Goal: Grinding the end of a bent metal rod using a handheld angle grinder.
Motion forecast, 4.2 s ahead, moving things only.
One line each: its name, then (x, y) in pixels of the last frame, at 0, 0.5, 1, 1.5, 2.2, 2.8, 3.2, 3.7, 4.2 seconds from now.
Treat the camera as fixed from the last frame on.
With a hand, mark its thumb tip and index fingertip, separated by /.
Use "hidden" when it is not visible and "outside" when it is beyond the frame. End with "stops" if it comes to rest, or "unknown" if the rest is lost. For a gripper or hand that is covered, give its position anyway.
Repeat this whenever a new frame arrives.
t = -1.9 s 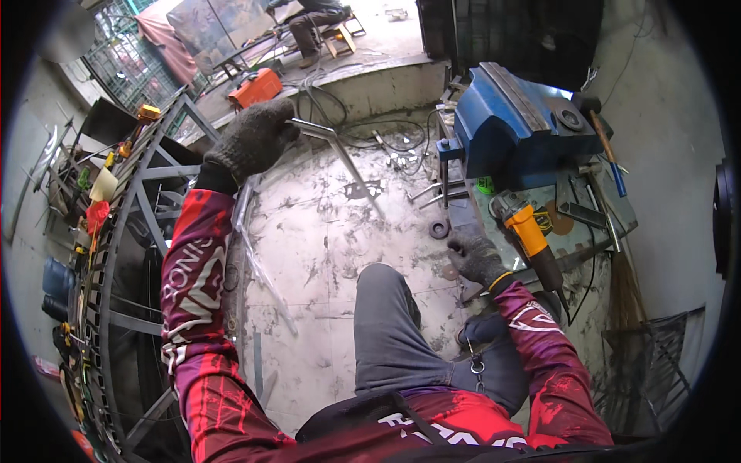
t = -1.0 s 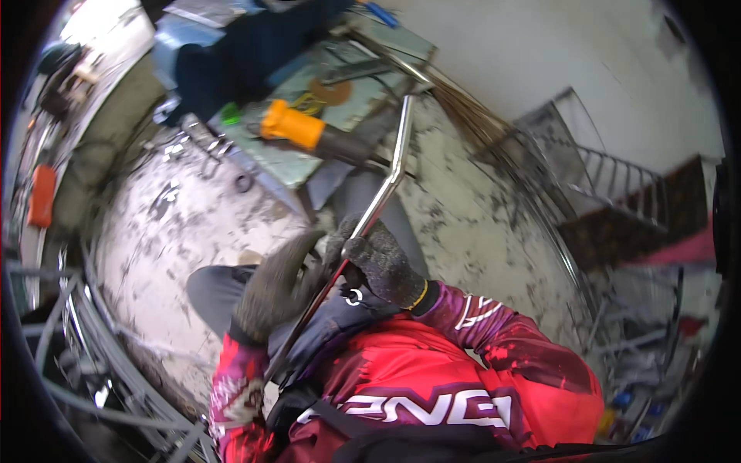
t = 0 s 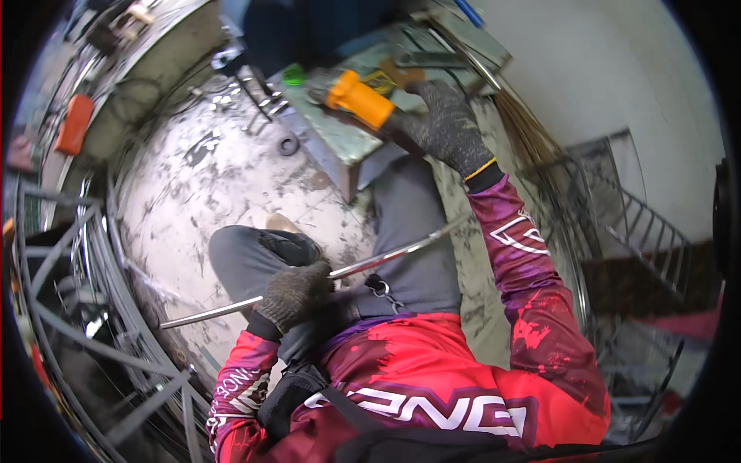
bent metal rod: (330, 277) (319, 278) (353, 237) (332, 254) stops
orange angle grinder: (370, 108) (375, 95) (545, 163) (521, 198) (499, 193) (481, 191) (475, 192) (494, 192) (489, 189)
left hand: (327, 284)/(323, 273) (338, 283)/(333, 258) (377, 255)/(379, 217) (470, 262)/(477, 222) (491, 255)/(488, 225) (485, 247)/(482, 235) (482, 246)/(476, 235) (493, 248)/(485, 233) (384, 232)/(376, 215)
right hand: (403, 118)/(411, 87) (382, 133)/(382, 82) (540, 183)/(525, 150) (514, 214)/(510, 187) (507, 208)/(489, 179) (470, 195)/(491, 162) (481, 183)/(505, 148) (507, 183)/(513, 165) (470, 203)/(477, 171)

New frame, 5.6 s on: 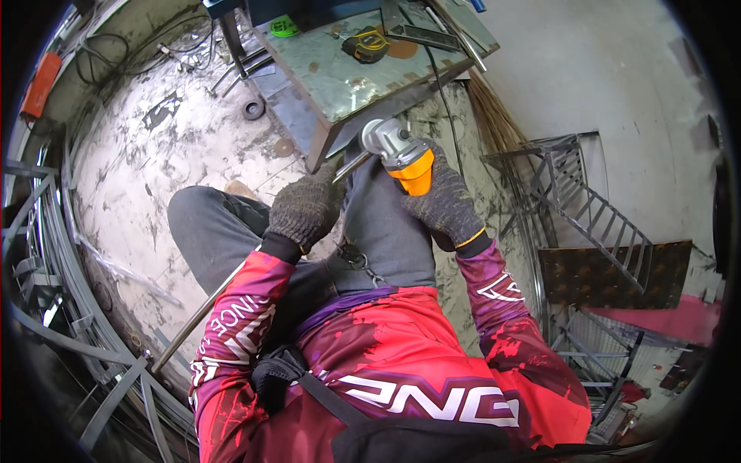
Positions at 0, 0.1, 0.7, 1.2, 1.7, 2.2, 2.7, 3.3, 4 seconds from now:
orange angle grinder: (415, 174) (415, 173) (423, 170) (419, 175) (415, 181) (423, 173) (416, 176) (423, 170) (439, 166)
right hand: (404, 192)/(420, 144) (402, 191)/(421, 143) (410, 191)/(427, 142) (406, 196)/(425, 143) (405, 201)/(421, 150) (406, 192)/(427, 145) (402, 194)/(422, 146) (407, 191)/(425, 142) (424, 189)/(444, 140)

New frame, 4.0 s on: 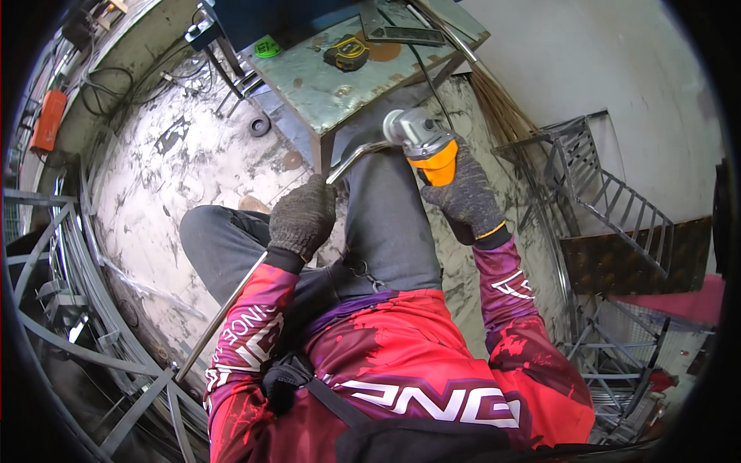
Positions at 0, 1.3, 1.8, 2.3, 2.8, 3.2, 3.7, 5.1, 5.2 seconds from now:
orange angle grinder: (437, 164) (414, 170) (418, 174) (419, 172) (423, 166) (419, 162) (418, 166) (436, 159) (435, 159)
right hand: (423, 189)/(439, 137) (404, 191)/(417, 140) (410, 199)/(420, 145) (411, 196)/(419, 142) (414, 192)/(425, 141) (411, 189)/(422, 140) (409, 191)/(419, 142) (423, 185)/(434, 140) (422, 186)/(435, 138)

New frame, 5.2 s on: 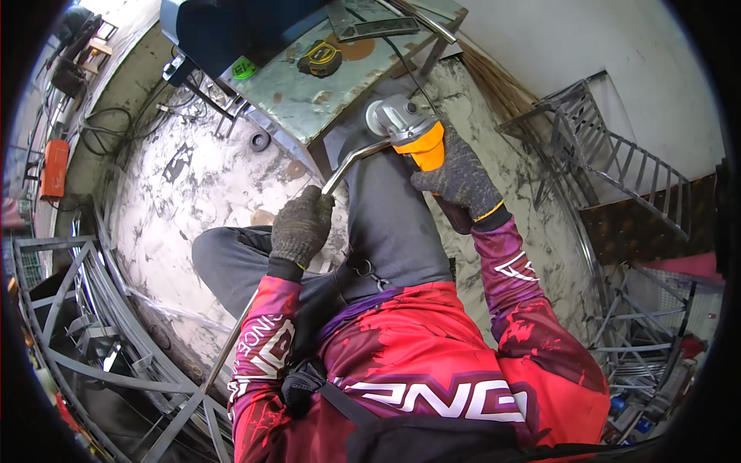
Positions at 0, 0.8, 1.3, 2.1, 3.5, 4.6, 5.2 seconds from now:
orange angle grinder: (426, 149) (395, 176) (403, 168) (399, 173) (403, 169) (401, 164) (405, 156)
right hand: (417, 178)/(423, 128) (396, 198)/(399, 143) (402, 192)/(402, 141) (397, 197)/(396, 145) (405, 191)/(405, 139) (398, 185)/(400, 135) (401, 177)/(407, 132)

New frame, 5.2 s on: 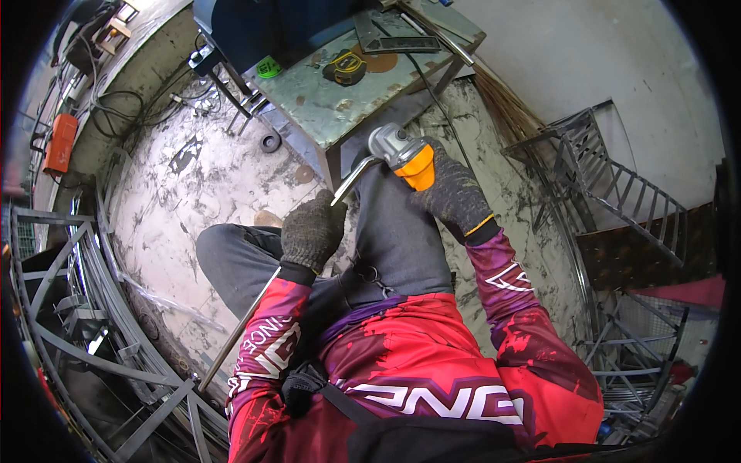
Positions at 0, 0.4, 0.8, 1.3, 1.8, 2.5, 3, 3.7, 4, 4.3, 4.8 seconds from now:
bent metal rod: (294, 249) (301, 251) (305, 246) (302, 224) (290, 219) (296, 218) (293, 216) (293, 215) (295, 214) (297, 216) (300, 205)
orange angle grinder: (418, 170) (433, 159) (484, 167) (438, 171) (394, 188) (396, 199) (400, 202) (402, 202) (398, 206) (393, 208) (422, 178)
left hand: (343, 206)/(329, 207) (342, 211)/(329, 213) (337, 220)/(332, 224) (322, 207)/(315, 208) (308, 203)/(302, 196) (312, 205)/(305, 199) (308, 203)/(301, 197) (306, 207)/(302, 202) (309, 208)/(305, 202) (310, 206)/(306, 203) (311, 195)/(308, 193)
right hand: (412, 189)/(421, 147) (423, 186)/(432, 140) (465, 179)/(474, 147) (420, 198)/(429, 149) (379, 206)/(395, 148) (379, 219)/(393, 158) (380, 222)/(396, 159) (381, 225)/(390, 161) (382, 232)/(385, 166) (382, 227)/(384, 164) (403, 194)/(430, 136)

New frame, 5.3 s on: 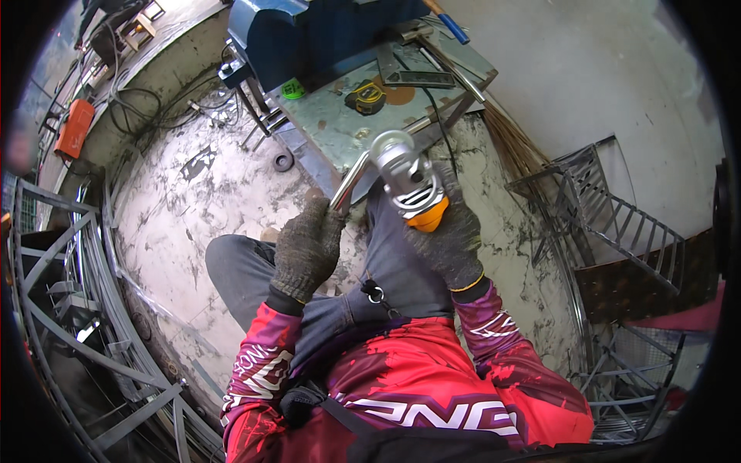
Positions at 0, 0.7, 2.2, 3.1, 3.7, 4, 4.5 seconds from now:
bent metal rod: (321, 226) (318, 224) (320, 233) (326, 228) (303, 180) (305, 177) (301, 190)
orange angle grinder: (425, 208) (426, 206) (412, 216) (417, 205) (474, 201) (466, 205) (463, 204)
left hand: (333, 214)/(327, 214) (331, 214)/(325, 214) (336, 219)/(328, 215) (338, 226)/(330, 221) (317, 174)/(317, 184) (311, 177)/(310, 187) (312, 190)/(301, 176)
right hand: (404, 224)/(431, 172) (404, 220)/(434, 165) (398, 232)/(420, 176) (398, 219)/(416, 166) (487, 194)/(462, 186) (479, 197)/(451, 190) (477, 200)/(448, 188)

